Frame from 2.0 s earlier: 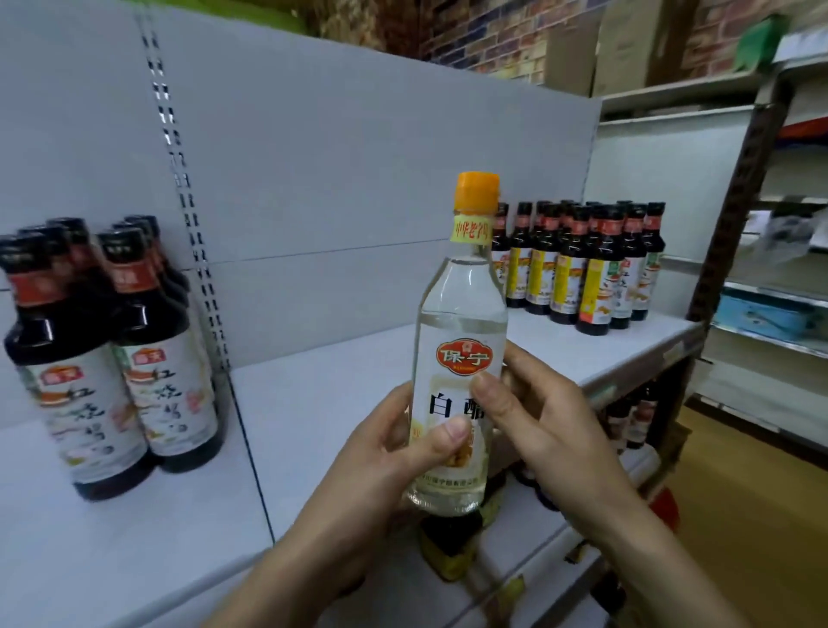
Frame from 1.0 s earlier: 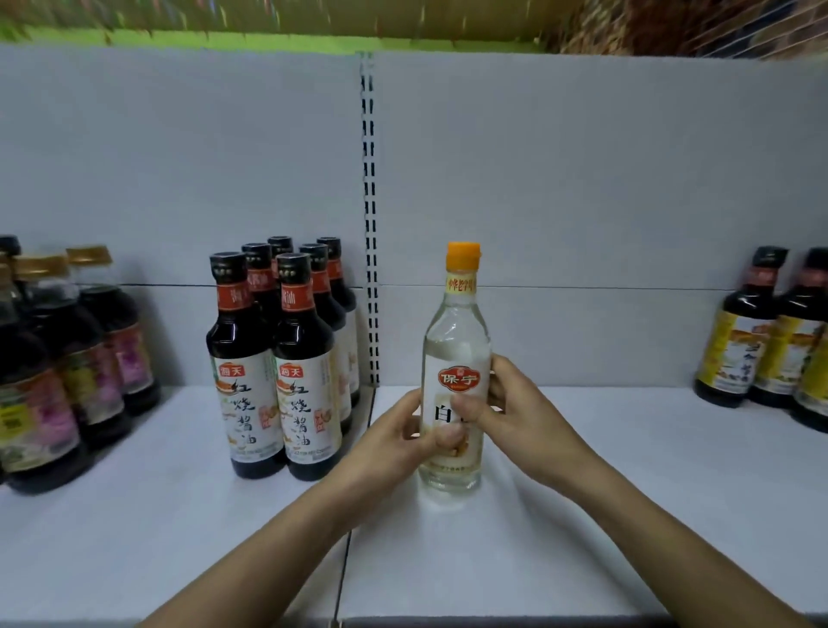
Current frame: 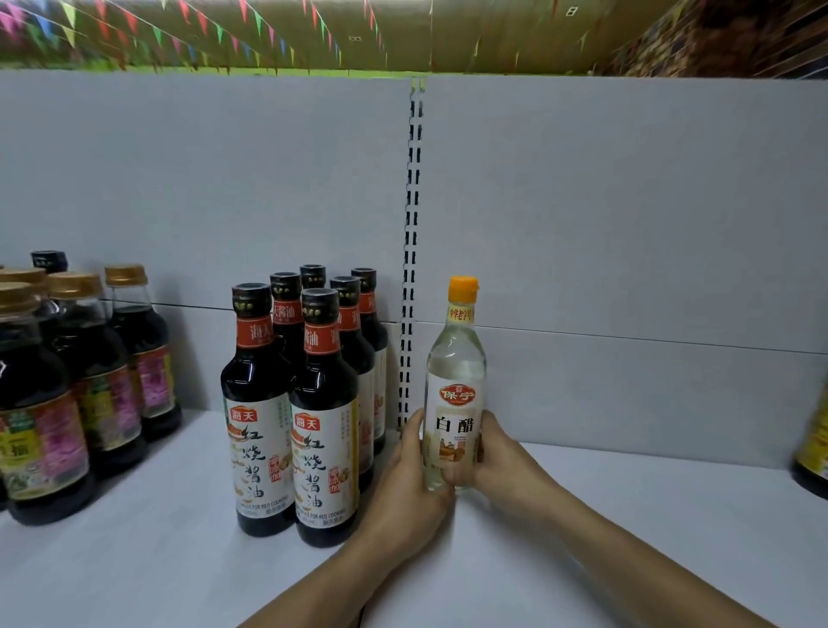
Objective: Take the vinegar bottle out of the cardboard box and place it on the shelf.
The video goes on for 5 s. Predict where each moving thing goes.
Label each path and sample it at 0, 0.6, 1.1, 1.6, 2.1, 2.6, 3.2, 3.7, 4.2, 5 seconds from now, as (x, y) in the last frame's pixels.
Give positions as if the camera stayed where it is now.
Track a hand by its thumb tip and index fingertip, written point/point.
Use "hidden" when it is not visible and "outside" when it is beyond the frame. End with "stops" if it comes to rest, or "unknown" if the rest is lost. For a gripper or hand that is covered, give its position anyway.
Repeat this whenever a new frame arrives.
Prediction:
clear vinegar bottle with orange cap: (455, 388) (437, 376) (438, 375) (432, 374) (432, 374) hidden hidden hidden hidden hidden
left hand: (449, 477)/(431, 400) (440, 458)/(409, 398) (435, 460)/(404, 406) (485, 478)/(469, 417) outside unknown
right hand: (439, 473)/(454, 423) (425, 456)/(439, 422) (431, 457)/(445, 419) (485, 470)/(499, 430) outside unknown

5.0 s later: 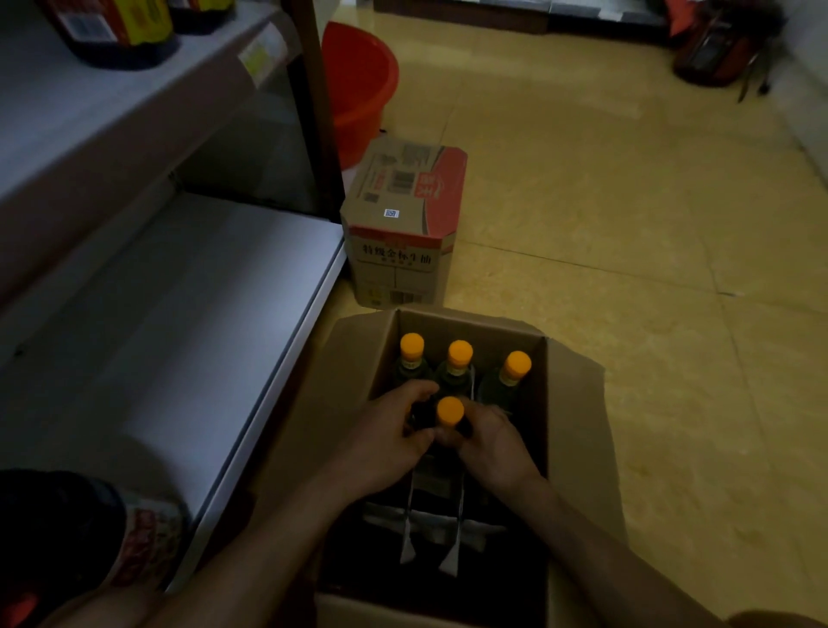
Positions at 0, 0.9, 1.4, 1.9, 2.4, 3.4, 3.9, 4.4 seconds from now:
clear vinegar bottle with orange cap: (446, 434) (483, 349) (477, 339) (491, 320) (484, 299) hidden hidden hidden
left hand: (431, 427)/(438, 379) (491, 428)/(473, 348) (491, 424)/(479, 340) (509, 423)/(491, 346) (492, 417)/(478, 342) unknown
right hand: (435, 428)/(436, 412) (492, 281)/(475, 271) (484, 355)/(465, 302) (467, 331)/(506, 276) (497, 342)/(478, 305) unknown

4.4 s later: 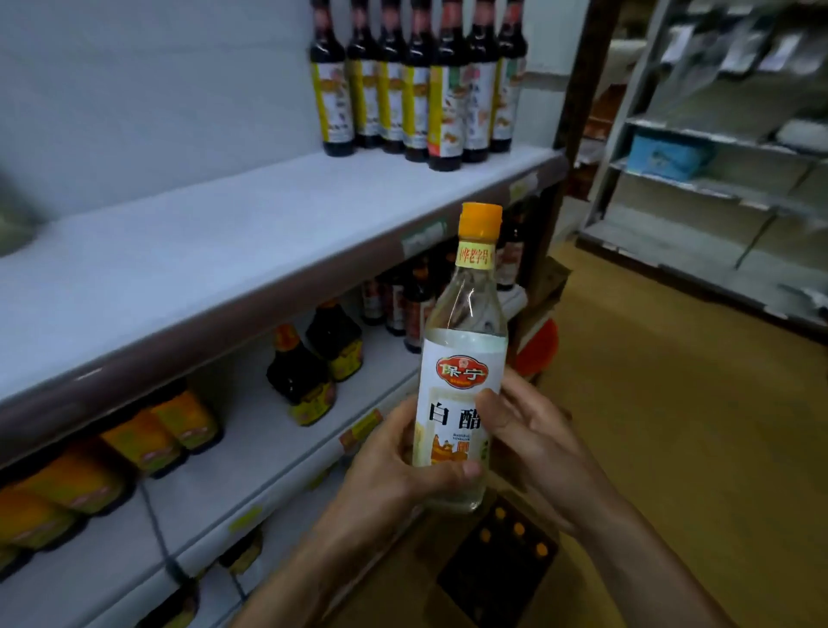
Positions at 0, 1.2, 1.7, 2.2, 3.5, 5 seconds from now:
clear vinegar bottle with orange cap: (462, 366) outside outside outside outside outside
left hand: (482, 475)/(456, 401) (35, 235)/(20, 190) (80, 224)/(50, 180) (95, 220)/(54, 185) outside (250, 199)/(245, 150)
right hand: (473, 389)/(451, 357) outside (9, 183)/(5, 140) (29, 187)/(23, 151) (37, 209)/(37, 175) (247, 186)/(249, 158)

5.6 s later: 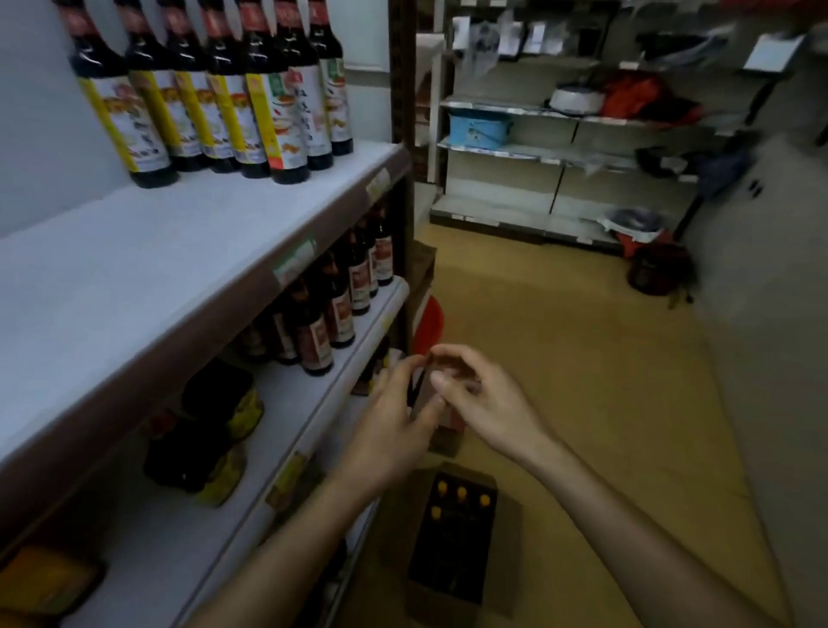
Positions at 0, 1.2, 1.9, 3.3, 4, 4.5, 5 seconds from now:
clear vinegar bottle with orange cap: (435, 523) (435, 523) (437, 520) (458, 500) (462, 491) stops
left hand: (449, 382)/(439, 349) (443, 511)/(438, 491) (439, 513)/(440, 489) (463, 529)/(459, 492) (470, 520)/(465, 491) (472, 520)/(469, 498) (467, 515)/(462, 495)
right hand: (433, 369)/(430, 344) (452, 505)/(452, 493) (434, 526)/(432, 509) (463, 485)/(459, 480) (458, 495)/(468, 473) (472, 485)/(468, 475) (464, 496)/(463, 483)

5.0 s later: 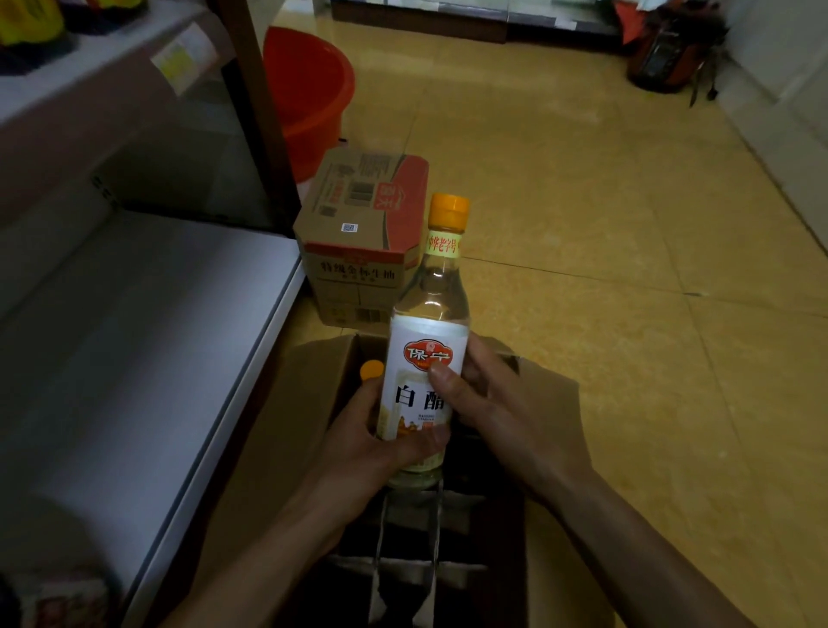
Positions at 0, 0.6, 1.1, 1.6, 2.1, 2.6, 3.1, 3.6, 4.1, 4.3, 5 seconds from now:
clear vinegar bottle with orange cap: (426, 352) (408, 378) (396, 550) hidden hidden hidden hidden hidden hidden hidden hidden
left hand: (453, 433)/(425, 375) (446, 485)/(411, 417) outside unknown
right hand: (434, 372)/(428, 336) (409, 398)/(405, 365) outside/(388, 562) unknown

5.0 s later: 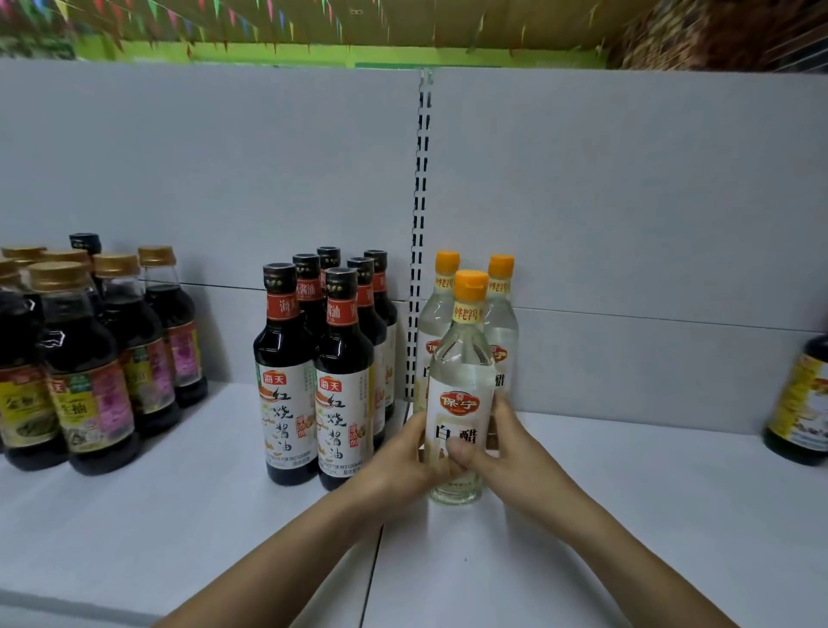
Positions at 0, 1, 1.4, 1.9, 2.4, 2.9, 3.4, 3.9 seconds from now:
clear vinegar bottle with orange cap: (461, 395) (443, 368) (443, 368) (443, 366) stops
left hand: (469, 462)/(460, 415) (436, 451)/(424, 378) (436, 451)/(410, 370) (436, 441)/(407, 368) (443, 445)/(406, 397) (453, 439)/(424, 377) (558, 499)/(528, 420) outside
right hand: (449, 435)/(462, 385) (430, 436)/(449, 395) (431, 435)/(449, 399) (432, 432)/(449, 394) (432, 442)/(445, 401) (448, 442)/(446, 399) (561, 495)/(567, 444) outside

